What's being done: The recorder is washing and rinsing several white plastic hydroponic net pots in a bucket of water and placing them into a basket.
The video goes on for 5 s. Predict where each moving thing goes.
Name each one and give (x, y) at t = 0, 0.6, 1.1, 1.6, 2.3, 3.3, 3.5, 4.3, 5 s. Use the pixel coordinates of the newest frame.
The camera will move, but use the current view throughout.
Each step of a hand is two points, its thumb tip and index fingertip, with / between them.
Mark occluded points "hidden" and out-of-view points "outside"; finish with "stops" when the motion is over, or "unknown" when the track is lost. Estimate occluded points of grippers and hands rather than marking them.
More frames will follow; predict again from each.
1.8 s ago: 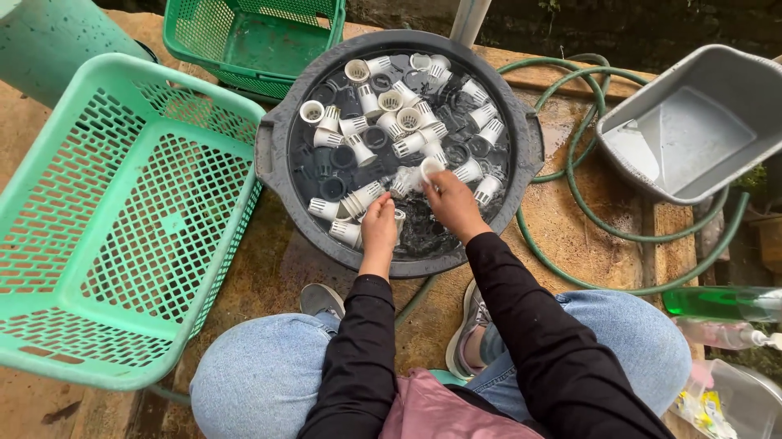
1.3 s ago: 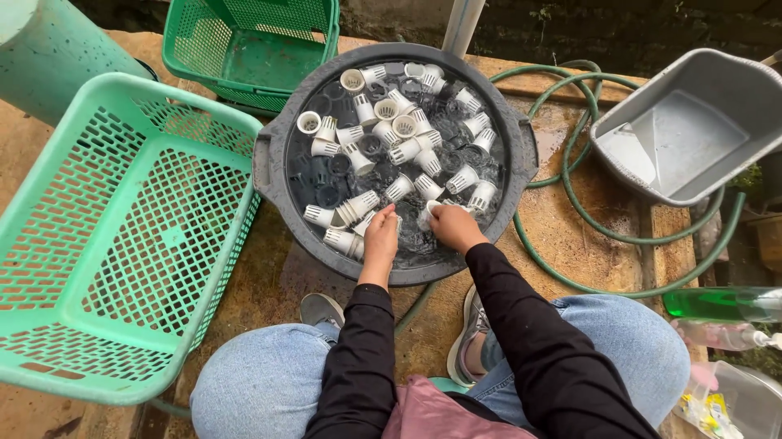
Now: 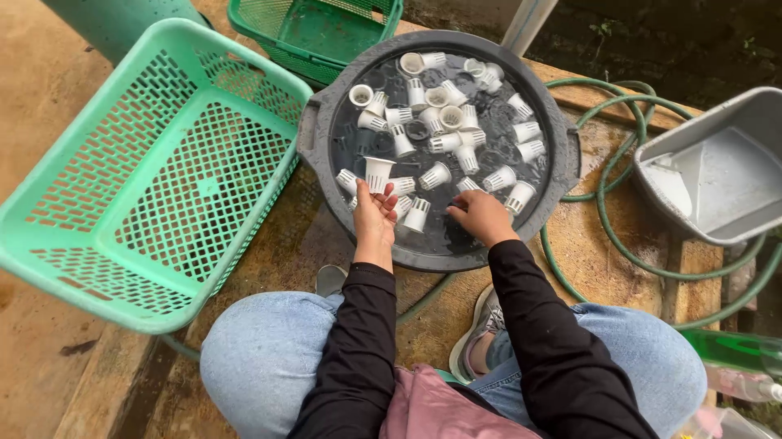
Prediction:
white plastic net pot: (378, 174) (178, 121) (143, 178) (225, 258) stops
white plastic net pot: (417, 215) (411, 218) (423, 188) (436, 176) (454, 164) (480, 152) (484, 154) (478, 149) (468, 157)
left hand: (359, 180)/(382, 183) (194, 132)/(182, 129) (162, 182)/(135, 193) (438, 187)/(421, 148) (453, 129)/(447, 148) (462, 137)/(467, 146) (481, 150)/(474, 137) (467, 145)/(467, 140) (455, 125)/(459, 154)
right hand: (450, 213)/(460, 204) (415, 226)/(411, 205) (436, 179)/(429, 169) (442, 172)/(441, 163) (445, 188)/(442, 171) (478, 174)/(481, 173) (492, 151)/(477, 158) (481, 155)/(469, 157) (467, 181)/(465, 170)

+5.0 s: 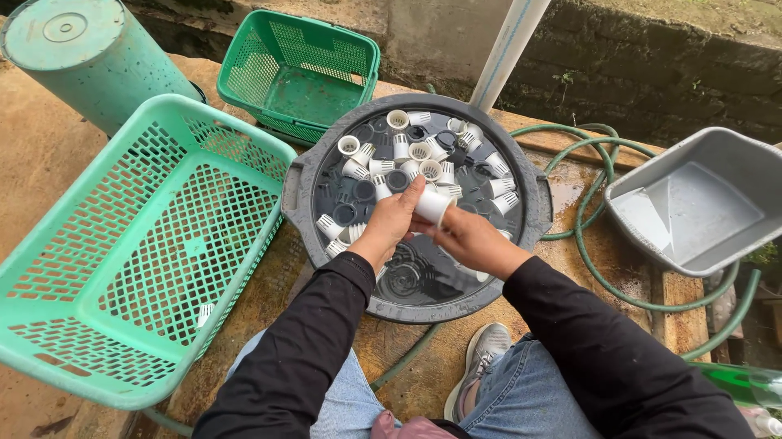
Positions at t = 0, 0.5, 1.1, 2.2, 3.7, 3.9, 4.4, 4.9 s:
white plastic net pot: (431, 206) (443, 203) (445, 212) (451, 202) (448, 193) (459, 202) (448, 200) (442, 199)
left hand: (419, 178)/(427, 203) (432, 208)/(433, 189) (441, 214)/(449, 202) (444, 224)/(453, 192) (441, 218)/(434, 182) (437, 222)/(455, 192) (447, 222)/(441, 185) (430, 203)/(437, 201)
right hand: (435, 227)/(432, 217) (452, 206)/(436, 208) (444, 221)/(444, 226) (470, 194)/(464, 199) (465, 199)/(458, 206) (474, 188)/(464, 205) (470, 194)/(457, 199) (450, 210)/(445, 197)

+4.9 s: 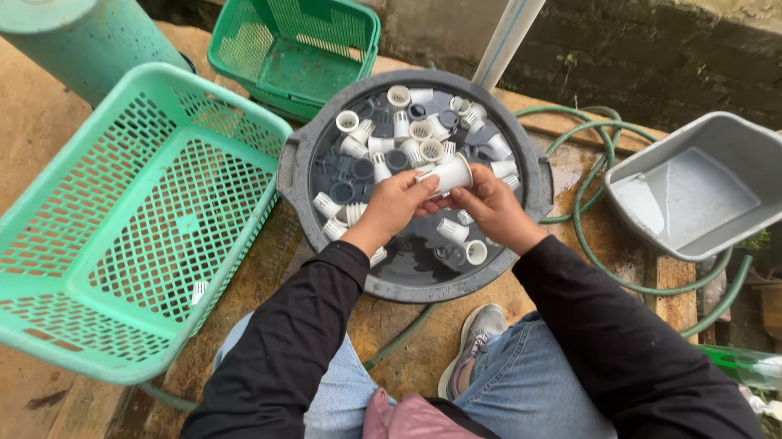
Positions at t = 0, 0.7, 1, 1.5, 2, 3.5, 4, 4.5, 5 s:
white plastic net pot: (446, 177) (421, 241) (406, 230) (414, 236) (399, 230) (431, 215) (424, 218) (432, 235) (413, 210)
left hand: (434, 180)/(440, 179) (426, 269)/(414, 235) (425, 237)/(407, 224) (419, 248)/(414, 231) (407, 230)/(394, 223) (416, 202)/(431, 215) (427, 221)/(416, 207) (423, 233)/(417, 220) (397, 199)/(411, 212)
right hand: (454, 188)/(449, 174) (435, 251)/(436, 250) (432, 224)/(429, 216) (436, 208)/(422, 218) (436, 205)/(423, 210) (434, 195)/(429, 200) (430, 215)/(431, 208) (443, 242)/(448, 240) (421, 222)/(417, 220)

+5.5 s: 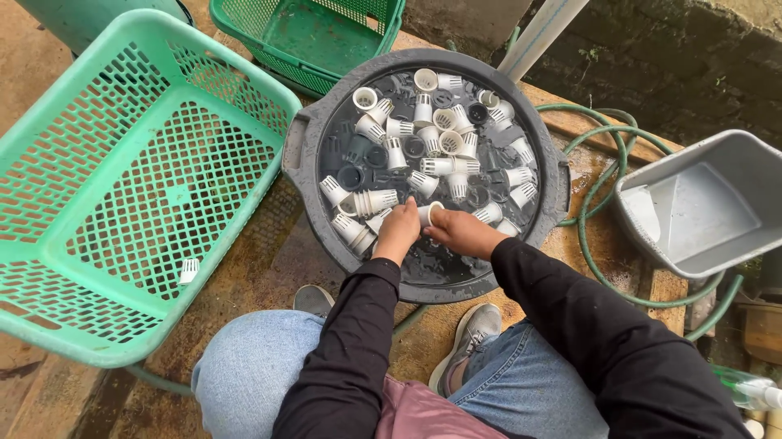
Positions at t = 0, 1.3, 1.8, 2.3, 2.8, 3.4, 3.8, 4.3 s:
white plastic net pot: (429, 216) (456, 196) (384, 180) (218, 197) (207, 201) (234, 275) stops
black plastic net pot: hidden hidden hidden hidden (422, 232) (462, 208) (492, 215) (498, 219)
left hand: (409, 200)/(412, 211) (440, 196)/(441, 184) (377, 175)/(386, 181) (244, 198)/(243, 197) (235, 191)/(224, 207) (448, 200)/(453, 195) (481, 201)/(491, 208) (516, 230)/(498, 207)
right hand: (426, 235)/(432, 229) (450, 193)/(446, 195) (454, 206)/(464, 194) (423, 250)/(414, 225) (430, 242)/(422, 222) (472, 193)/(469, 179) (491, 215)/(498, 193) (518, 202)/(509, 191)

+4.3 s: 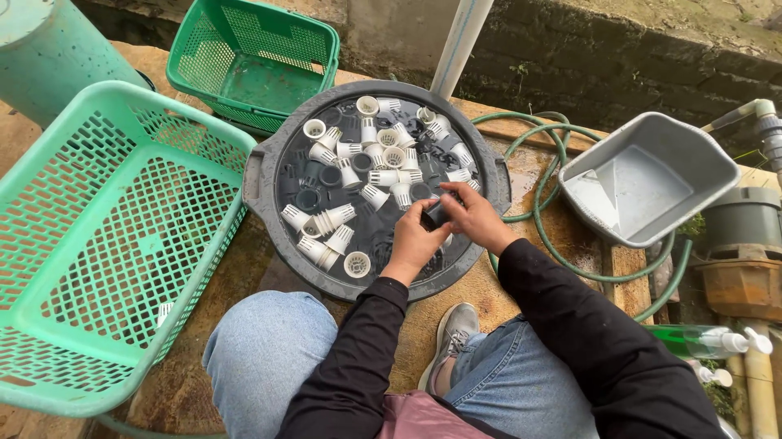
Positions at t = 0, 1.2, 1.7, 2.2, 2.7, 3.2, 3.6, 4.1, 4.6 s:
black plastic net pot: (437, 213) (412, 199) (412, 196) (417, 201) (419, 197) (417, 209) (428, 192) stops
left hand: (454, 221)/(437, 203) (408, 197)/(408, 191) (406, 194)/(402, 194) (412, 203)/(411, 194) (404, 194)/(403, 185) (399, 194)/(410, 209) (413, 201)/(408, 185) (408, 197)/(411, 202) (417, 206)/(410, 184)
right hand: (449, 195)/(443, 188) (429, 194)/(425, 203) (416, 222)/(414, 223) (423, 206)/(416, 207) (418, 209)/(410, 210) (414, 224)/(408, 215) (435, 194)/(420, 194) (425, 199)/(418, 204) (430, 199)/(423, 203)

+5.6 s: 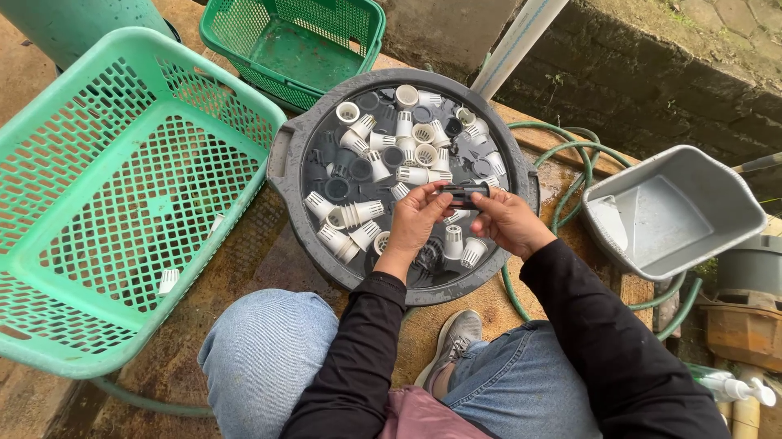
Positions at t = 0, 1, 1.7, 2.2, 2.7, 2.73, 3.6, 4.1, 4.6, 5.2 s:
black plastic net pot: (464, 194) (428, 209) (397, 215) (411, 222) (417, 222) (418, 225) (417, 207) (417, 211) (434, 233) (443, 225)
left hand: (447, 196)/(449, 183) (425, 211)/(415, 192) (398, 216)/(394, 222) (406, 213)/(403, 224) (417, 237)/(405, 199) (417, 240)/(407, 205) (392, 198)/(408, 216) (404, 197)/(415, 214) (386, 199)/(387, 200) (384, 200)/(385, 200)
right hand: (477, 196)/(468, 201) (434, 219)/(437, 223) (444, 217)/(439, 226) (442, 211)/(437, 211) (434, 237)/(422, 225) (434, 239)/(424, 228) (428, 214)/(424, 215) (417, 224)/(413, 219) (431, 240)/(434, 236) (439, 230)/(444, 227)

